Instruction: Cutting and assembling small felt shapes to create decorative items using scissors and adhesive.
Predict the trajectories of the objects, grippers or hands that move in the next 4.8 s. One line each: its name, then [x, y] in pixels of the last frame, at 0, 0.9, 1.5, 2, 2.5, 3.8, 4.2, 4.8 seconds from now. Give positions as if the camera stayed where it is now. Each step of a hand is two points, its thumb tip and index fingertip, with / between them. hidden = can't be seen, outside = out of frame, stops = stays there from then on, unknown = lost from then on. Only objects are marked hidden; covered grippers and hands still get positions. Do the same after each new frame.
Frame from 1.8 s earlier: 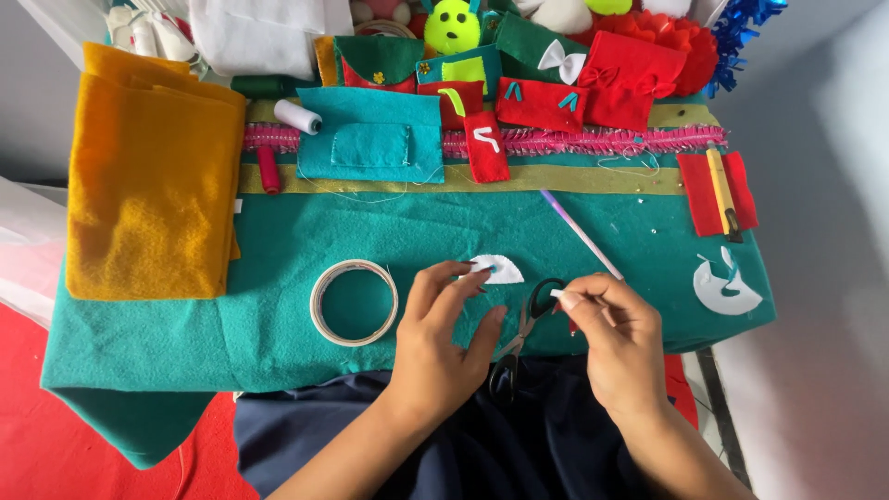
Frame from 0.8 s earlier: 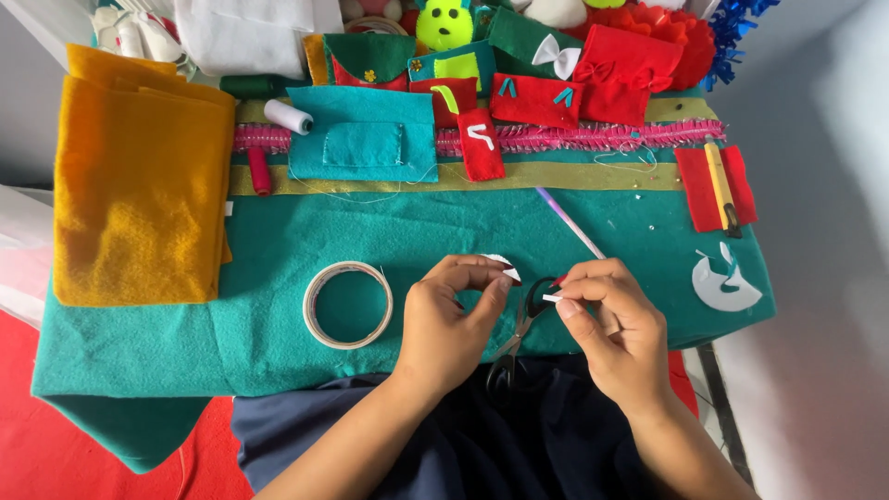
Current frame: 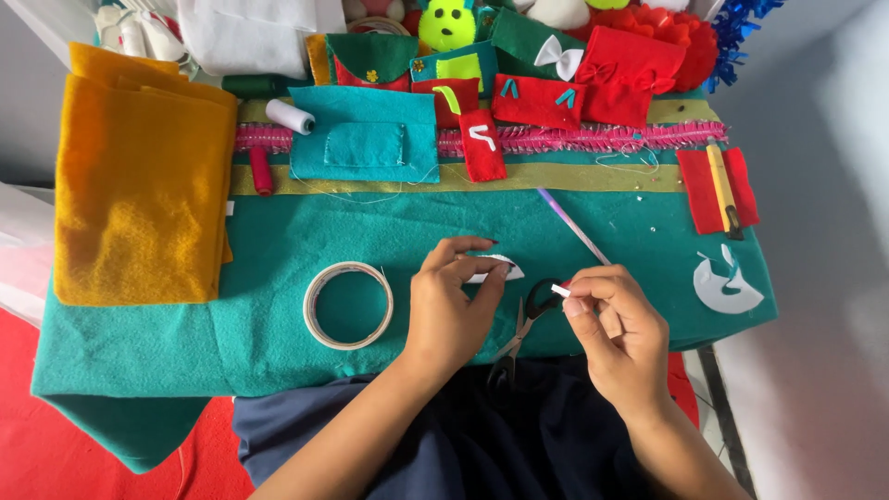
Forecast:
small strip of white adhesive tape: [560, 290] [545, 306] [544, 302] [546, 305] [546, 306] [522, 292] [481, 280] [528, 341]
tiny teal felt strip: [503, 264] [541, 308] [542, 304] [543, 306] [542, 306] [515, 289] [479, 279] [523, 342]
left hand: [502, 270]/[503, 269] [534, 304]/[544, 298] [534, 306]/[543, 299] [535, 306]/[541, 300] [533, 307]/[539, 301] [509, 292]/[513, 298] [474, 289]/[479, 289] [510, 345]/[514, 339]
right hand: [570, 297]/[566, 296] [554, 308]/[555, 305] [554, 306]/[556, 303] [558, 306]/[558, 306] [561, 308]/[556, 310] [504, 377]/[538, 337] [519, 367]/[562, 303] [534, 355]/[540, 316]

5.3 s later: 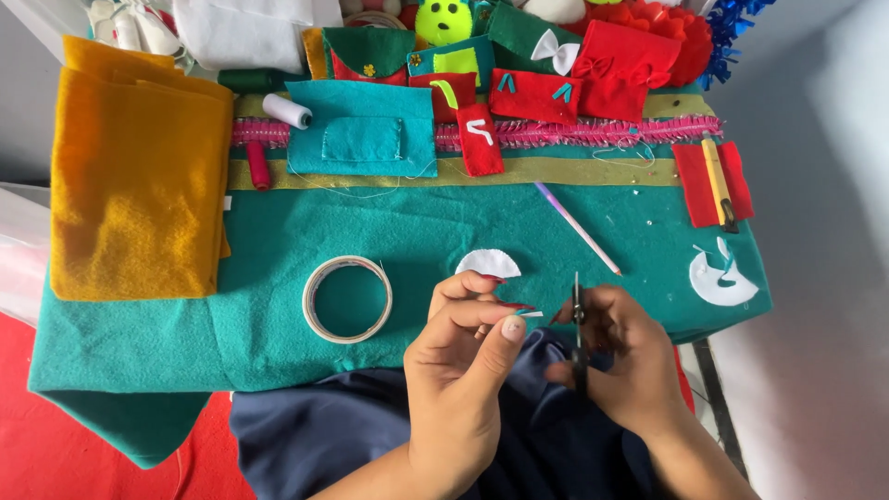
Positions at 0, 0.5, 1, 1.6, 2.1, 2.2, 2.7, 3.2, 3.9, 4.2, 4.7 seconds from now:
small black-handled scissors: [578, 331] [561, 364] [563, 359] [562, 356] [555, 351] [559, 347] [554, 347] [560, 341] [696, 329] [685, 336] [696, 336]
small strip of white adhesive tape: [531, 315] [537, 311] [545, 315] [552, 315] [542, 306] [538, 303] [540, 304] [540, 294] [559, 325] [567, 330] [558, 323]
tiny teal felt strip: [524, 314] [530, 311] [538, 315] [543, 315] [534, 306] [532, 302] [533, 304] [536, 294] [555, 323] [563, 327] [556, 320]
left hand: [516, 323]/[512, 319] [522, 326]/[517, 315] [531, 329]/[527, 321] [538, 325]/[537, 319] [529, 320]/[525, 312] [525, 315]/[523, 309] [526, 314]/[527, 308] [531, 305]/[531, 299] [549, 325]/[555, 328] [560, 329]/[563, 333] [552, 323]/[557, 326]
right hand: [540, 372]/[569, 318] [547, 429]/[563, 388] [556, 428]/[565, 390] [560, 433]/[559, 393] [533, 408]/[562, 386] [530, 388]/[565, 381] [531, 404]/[555, 383] [546, 375]/[567, 377] [681, 329]/[671, 349] [696, 328]/[666, 363] [677, 334]/[675, 358]

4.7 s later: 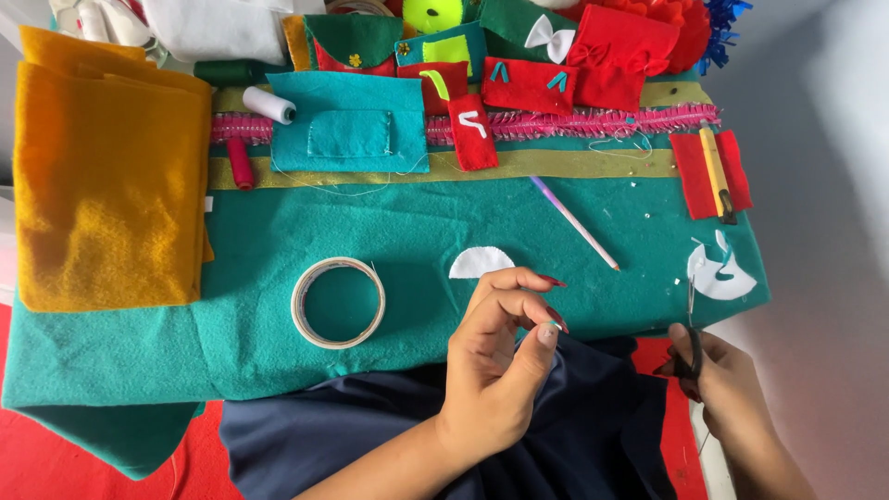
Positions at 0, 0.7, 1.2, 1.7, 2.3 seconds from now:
small black-handled scissors: [692, 328] [605, 305] [568, 293] stops
small strip of white adhesive tape: [556, 326] [586, 357] [577, 338] [585, 342] [581, 419]
tiny teal felt strip: [553, 324] [580, 353] [573, 335] [585, 342] [581, 419]
left hand: [549, 326]/[554, 329] [577, 362]/[575, 357] [571, 348]/[571, 341] [562, 350]/[552, 320] [568, 414]/[560, 350]
right hand: [672, 326]/[670, 349] [621, 343]/[618, 319] [586, 345]/[571, 324] [594, 340]/[591, 337] [599, 413]/[576, 405]

